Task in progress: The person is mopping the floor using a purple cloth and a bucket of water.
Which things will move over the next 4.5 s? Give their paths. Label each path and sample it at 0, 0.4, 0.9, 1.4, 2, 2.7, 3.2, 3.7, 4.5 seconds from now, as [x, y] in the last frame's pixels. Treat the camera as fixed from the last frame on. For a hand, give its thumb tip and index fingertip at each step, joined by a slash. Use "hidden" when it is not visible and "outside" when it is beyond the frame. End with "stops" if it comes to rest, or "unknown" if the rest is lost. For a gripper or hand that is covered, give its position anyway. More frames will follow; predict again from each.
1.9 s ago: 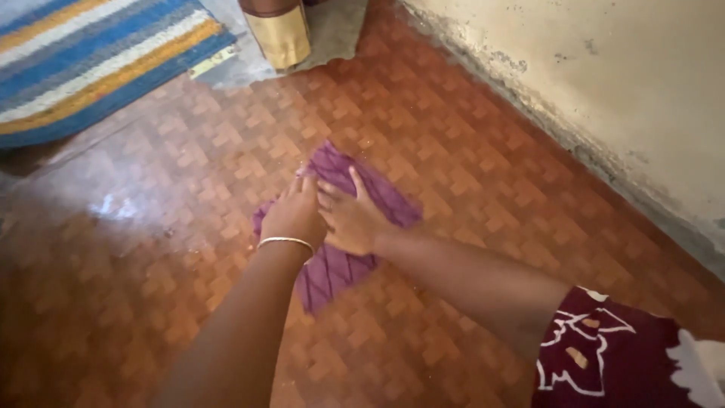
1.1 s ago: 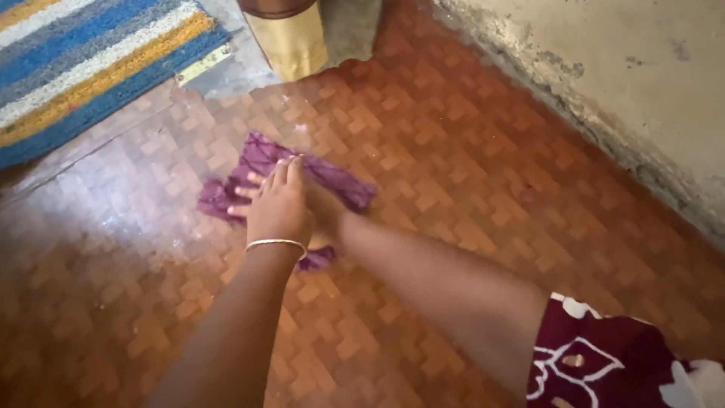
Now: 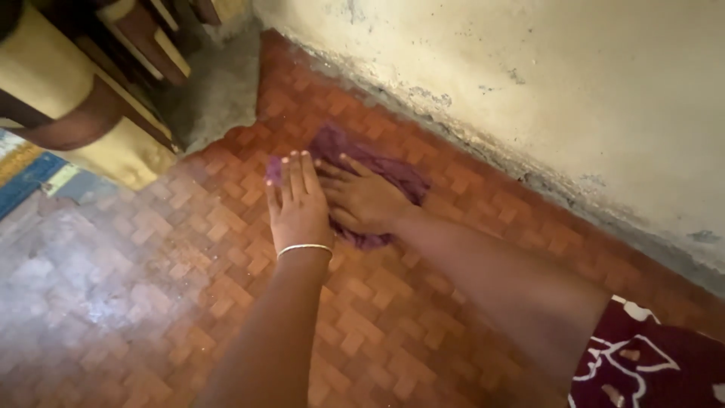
purple cloth: [357, 187] [400, 193] [342, 259] outside hidden hidden hidden outside outside
left hand: [316, 206]/[302, 144] [335, 227]/[320, 158] [303, 291]/[287, 193] outside unknown
right hand: [329, 215]/[309, 191] [377, 202]/[363, 170] [308, 214]/[310, 228] outside unknown

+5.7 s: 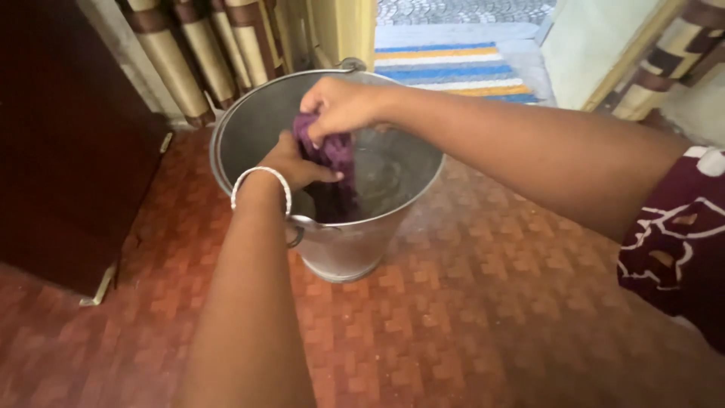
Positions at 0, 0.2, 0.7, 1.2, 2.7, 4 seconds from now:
purple cloth: [328, 164] [321, 137] [304, 155] [326, 141] [329, 162] [329, 170]
left hand: [335, 179]/[298, 143] [313, 152]/[308, 152] [300, 134]/[293, 132] [327, 164]/[314, 101] [319, 187]/[330, 150] [324, 187]/[311, 172]
right hand: [316, 143]/[313, 138] [326, 115]/[326, 107] [308, 200]/[296, 155] [336, 155]/[338, 132] [322, 191]/[317, 182] [338, 178]/[345, 166]

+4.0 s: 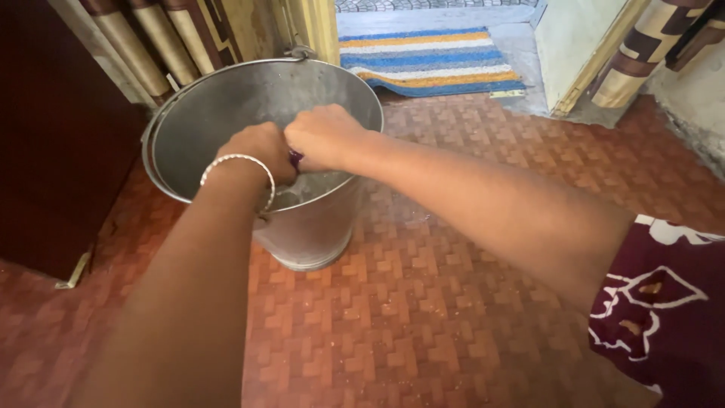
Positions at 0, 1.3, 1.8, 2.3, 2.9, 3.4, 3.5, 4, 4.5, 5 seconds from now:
purple cloth: [294, 158] [291, 106] [271, 102] [292, 105] [317, 139] [303, 122] [302, 122] [298, 127] [304, 98] [448, 140]
left hand: [287, 174]/[277, 159] [288, 171]/[274, 85] [267, 124]/[236, 95] [319, 153]/[264, 83] [287, 121]/[288, 88] [281, 118]/[281, 121] [280, 121]/[281, 122] [292, 132]/[285, 129] [318, 124]/[286, 90] [436, 127]/[417, 128]
right hand: [303, 166]/[311, 153] [295, 128]/[293, 95] [293, 135]/[283, 90] [283, 114]/[275, 110] [295, 152]/[292, 151] [297, 148]/[304, 134] [300, 142]/[309, 128] [305, 131]/[311, 126] [313, 121]/[299, 83] [452, 118]/[453, 122]

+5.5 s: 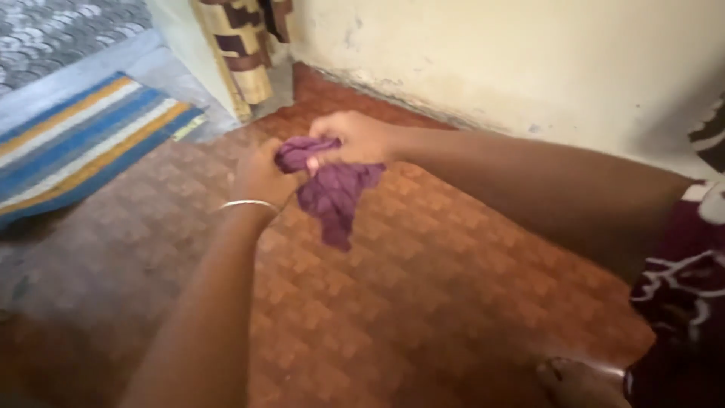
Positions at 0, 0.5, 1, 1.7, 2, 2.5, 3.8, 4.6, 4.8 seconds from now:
purple cloth: [331, 187] [354, 164] [379, 193] [342, 232] [366, 179] [415, 173] [432, 190] [273, 259] [193, 272]
left hand: [311, 173]/[284, 163] [307, 161]/[313, 133] [353, 241]/[352, 215] [352, 188]/[340, 183] [360, 182]/[344, 175] [404, 169]/[387, 162] [406, 173]/[385, 163] [239, 254]/[216, 210] [152, 276]/[126, 234]
right hand: [312, 167]/[310, 149] [379, 158]/[367, 144] [421, 203]/[388, 189] [326, 243]/[310, 224] [353, 185]/[342, 171] [395, 185]/[386, 166] [407, 191]/[407, 171] [224, 222]/[211, 225] [128, 239]/[122, 230]

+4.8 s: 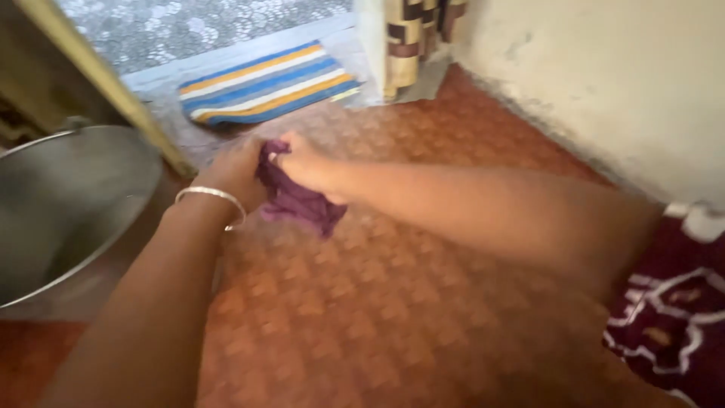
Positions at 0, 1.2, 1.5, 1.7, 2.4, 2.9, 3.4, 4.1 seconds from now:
purple cloth: [294, 195] [257, 245] [279, 252] [305, 253] [268, 234] [229, 265] [235, 250] [243, 261]
steel bucket: [82, 232] [121, 262] [133, 272] [164, 277] [173, 295] stops
left hand: [271, 182]/[271, 150] [187, 241]/[166, 237] [204, 280]/[196, 287] [229, 279]/[227, 288] [225, 238]/[236, 229] [214, 231]/[196, 241] [183, 265]/[191, 231] [204, 289]/[208, 266]
right hand: [271, 155]/[272, 149] [222, 240]/[214, 238] [236, 254]/[222, 261] [282, 253]/[276, 261] [216, 216]/[207, 207] [237, 229]/[233, 221] [216, 228]/[209, 220] [235, 264]/[234, 262]

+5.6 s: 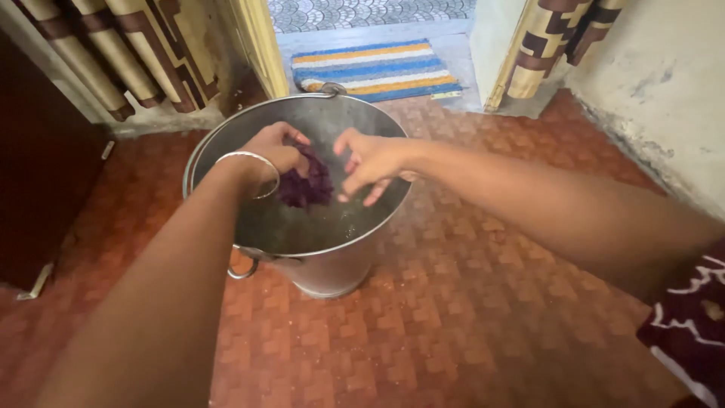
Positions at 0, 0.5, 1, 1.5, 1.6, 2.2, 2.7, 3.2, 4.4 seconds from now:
purple cloth: [305, 179] [322, 164] [318, 130] [311, 143] [327, 159] [344, 182] [328, 169] [324, 156] [339, 152]
left hand: [306, 170]/[305, 144] [300, 160]/[285, 152] [344, 150]/[328, 119] [319, 160]/[307, 136] [315, 170]/[320, 127] [321, 175]/[316, 154] [328, 171]/[309, 146] [321, 178]/[316, 160] [321, 177]/[336, 133]
right hand: [344, 197]/[341, 157] [330, 181]/[331, 169] [327, 133]/[322, 113] [324, 127]/[316, 141] [325, 152]/[309, 159] [325, 199]/[332, 191] [329, 175]/[338, 166] [336, 185]/[323, 151] [327, 180]/[334, 178]

